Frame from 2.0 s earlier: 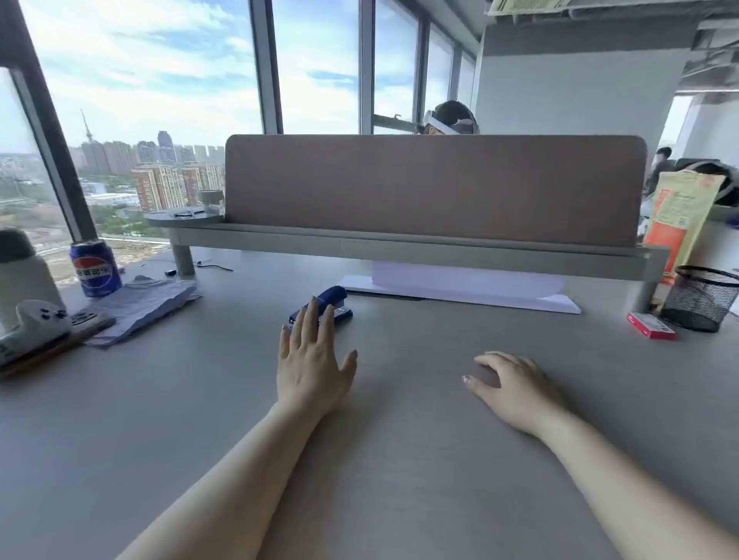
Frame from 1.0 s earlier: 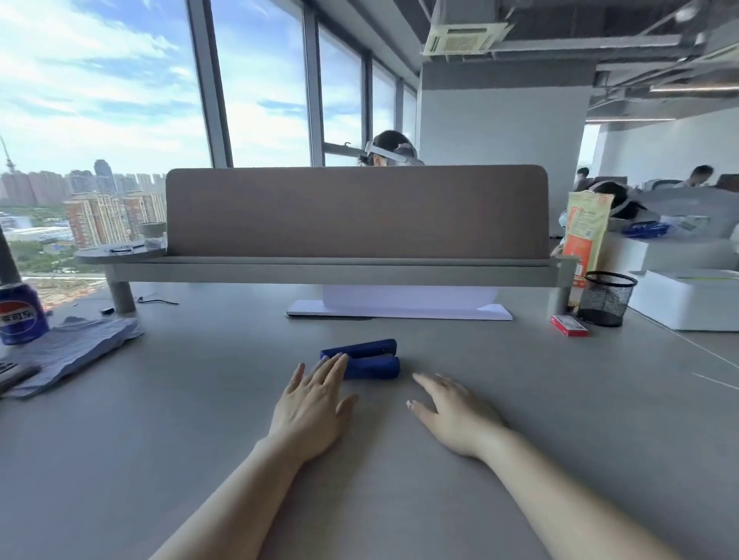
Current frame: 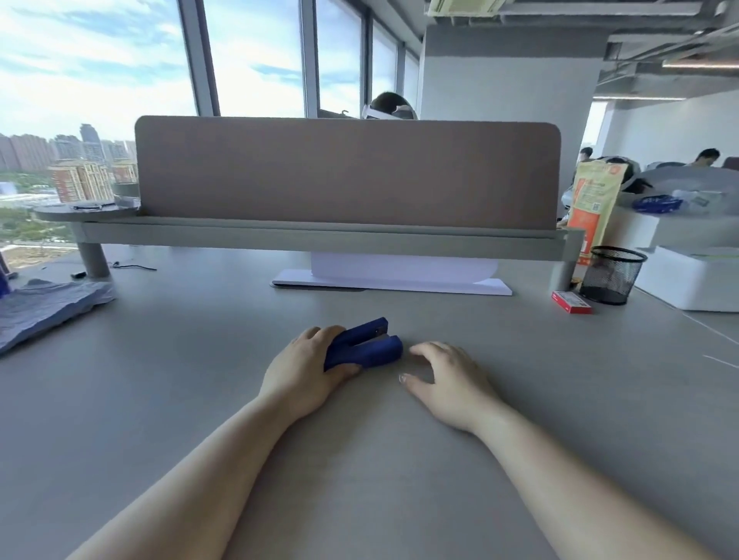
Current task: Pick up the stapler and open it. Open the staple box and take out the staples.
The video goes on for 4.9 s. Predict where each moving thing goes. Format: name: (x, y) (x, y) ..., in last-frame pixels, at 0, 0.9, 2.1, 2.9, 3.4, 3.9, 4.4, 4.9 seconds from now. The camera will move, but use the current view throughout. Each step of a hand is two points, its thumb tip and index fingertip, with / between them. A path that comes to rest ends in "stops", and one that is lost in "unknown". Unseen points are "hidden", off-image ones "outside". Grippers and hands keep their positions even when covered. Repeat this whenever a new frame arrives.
blue stapler: (360, 346) (418, 375) (391, 377) (386, 368) (379, 371) (374, 364) stops
left hand: (357, 360)/(348, 328) (403, 375)/(396, 347) (372, 341)/(370, 327) (337, 343)/(322, 329) (331, 341)/(308, 297) (319, 357)/(287, 347) (402, 359)/(375, 313) (595, 387)/(558, 351)
right hand: (401, 370)/(408, 344) (428, 365)/(435, 349) (425, 362)/(420, 348) (449, 362)/(442, 353) (444, 363)/(438, 357) (450, 367)/(437, 342) (520, 367)/(531, 333) (635, 386)/(648, 362)

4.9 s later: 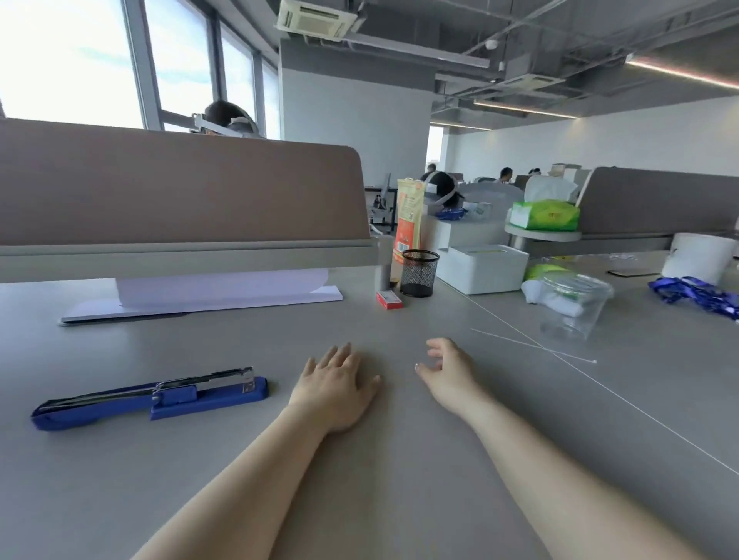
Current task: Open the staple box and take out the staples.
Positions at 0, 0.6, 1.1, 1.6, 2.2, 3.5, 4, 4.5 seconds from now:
red and white staple box: (389, 300) (388, 299) (398, 343) (408, 380) (396, 386) (400, 380) (398, 386) (395, 390)
left hand: (380, 374)/(361, 347) (381, 371)/(360, 344) (375, 374)/(355, 363) (391, 408)/(376, 366) (388, 404)/(379, 365) (386, 399)/(388, 367) (380, 396)/(380, 362) (379, 394)/(378, 367)
right hand: (415, 365)/(426, 343) (379, 312)/(390, 300) (403, 361)/(400, 350) (420, 400)/(417, 388) (395, 409)/(411, 382) (393, 397)/(412, 386) (412, 405)/(405, 384) (408, 406)/(409, 372)

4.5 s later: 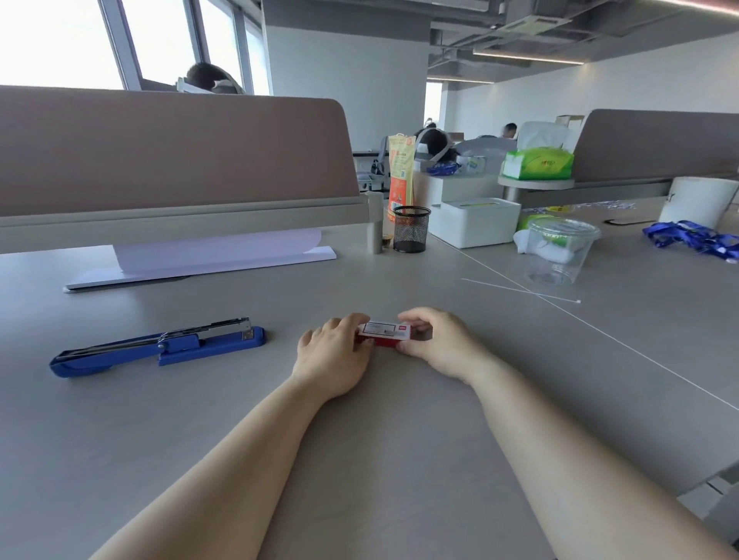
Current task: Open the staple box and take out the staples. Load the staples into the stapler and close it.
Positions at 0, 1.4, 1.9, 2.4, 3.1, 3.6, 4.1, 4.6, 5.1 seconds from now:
red and white staple box: (385, 333) (374, 334) stops
silver strip of staples: hidden hidden hidden (419, 328) (412, 326) (422, 311) (400, 318) (392, 298) (228, 310)
left hand: (368, 336)/(368, 313) (372, 348)/(365, 316) (367, 347)/(362, 316) (368, 348)/(362, 315) (367, 345)/(361, 312) (363, 335)/(344, 313) (369, 337)/(349, 319) (348, 332)/(334, 302) (163, 349)/(149, 312)
right hand: (396, 345)/(397, 316) (411, 348)/(407, 317) (417, 344)/(410, 320) (410, 340)/(403, 320) (409, 322)/(417, 321) (431, 303)/(437, 310) (408, 306)/(413, 313) (399, 292)/(405, 295) (239, 301)/(243, 304)

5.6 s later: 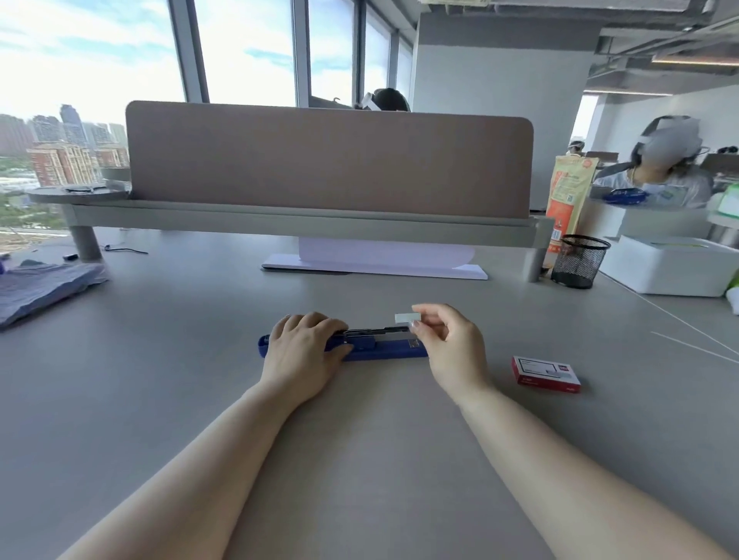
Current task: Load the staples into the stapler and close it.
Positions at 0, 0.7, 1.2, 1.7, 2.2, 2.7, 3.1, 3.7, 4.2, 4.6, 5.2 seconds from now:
blue stapler: (352, 344) (355, 344) (355, 344) (356, 345) (352, 346) (347, 347) (347, 341) (381, 340) (388, 343) stops
silver strip of staples: (406, 318) (392, 330) (394, 334) (400, 333) hidden hidden hidden hidden hidden hidden hidden
left hand: (350, 338)/(348, 321) (348, 343)/(348, 324) (349, 342)/(349, 324) (348, 342)/(350, 323) (345, 334)/(344, 320) (323, 340)/(269, 314) (298, 265)/(283, 259) (363, 327)/(374, 306) (372, 339)/(378, 318) (381, 345)/(376, 317) (396, 367)/(372, 315)
right hand: (416, 321)/(410, 308) (400, 334)/(398, 324) (399, 337)/(397, 326) (408, 336)/(404, 324) (416, 333)/(415, 320) (408, 339)/(411, 321) (416, 344)/(409, 325) (439, 335)/(420, 316) (437, 341)/(405, 318) (434, 344)/(405, 313) (559, 385)/(539, 362)

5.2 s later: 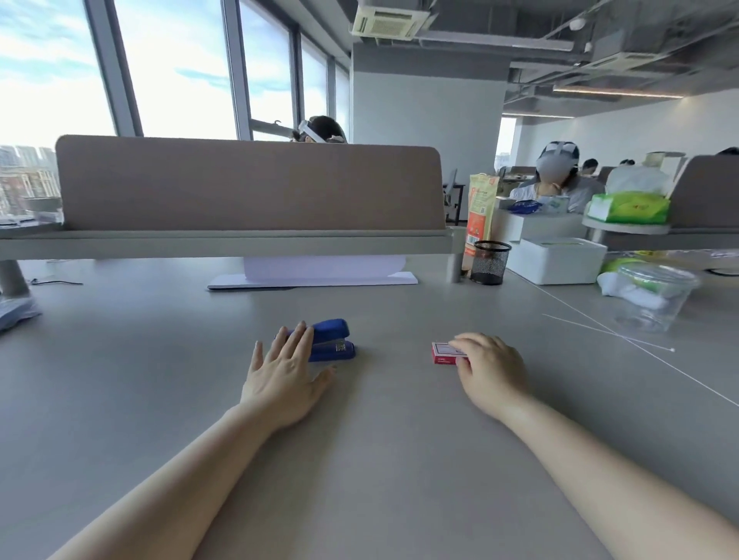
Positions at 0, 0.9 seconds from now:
red and white staple box: (453, 352) (409, 310)
left hand: (332, 360)/(310, 319) (366, 315)/(352, 285)
right hand: (463, 359)/(449, 344) (427, 320)/(408, 306)

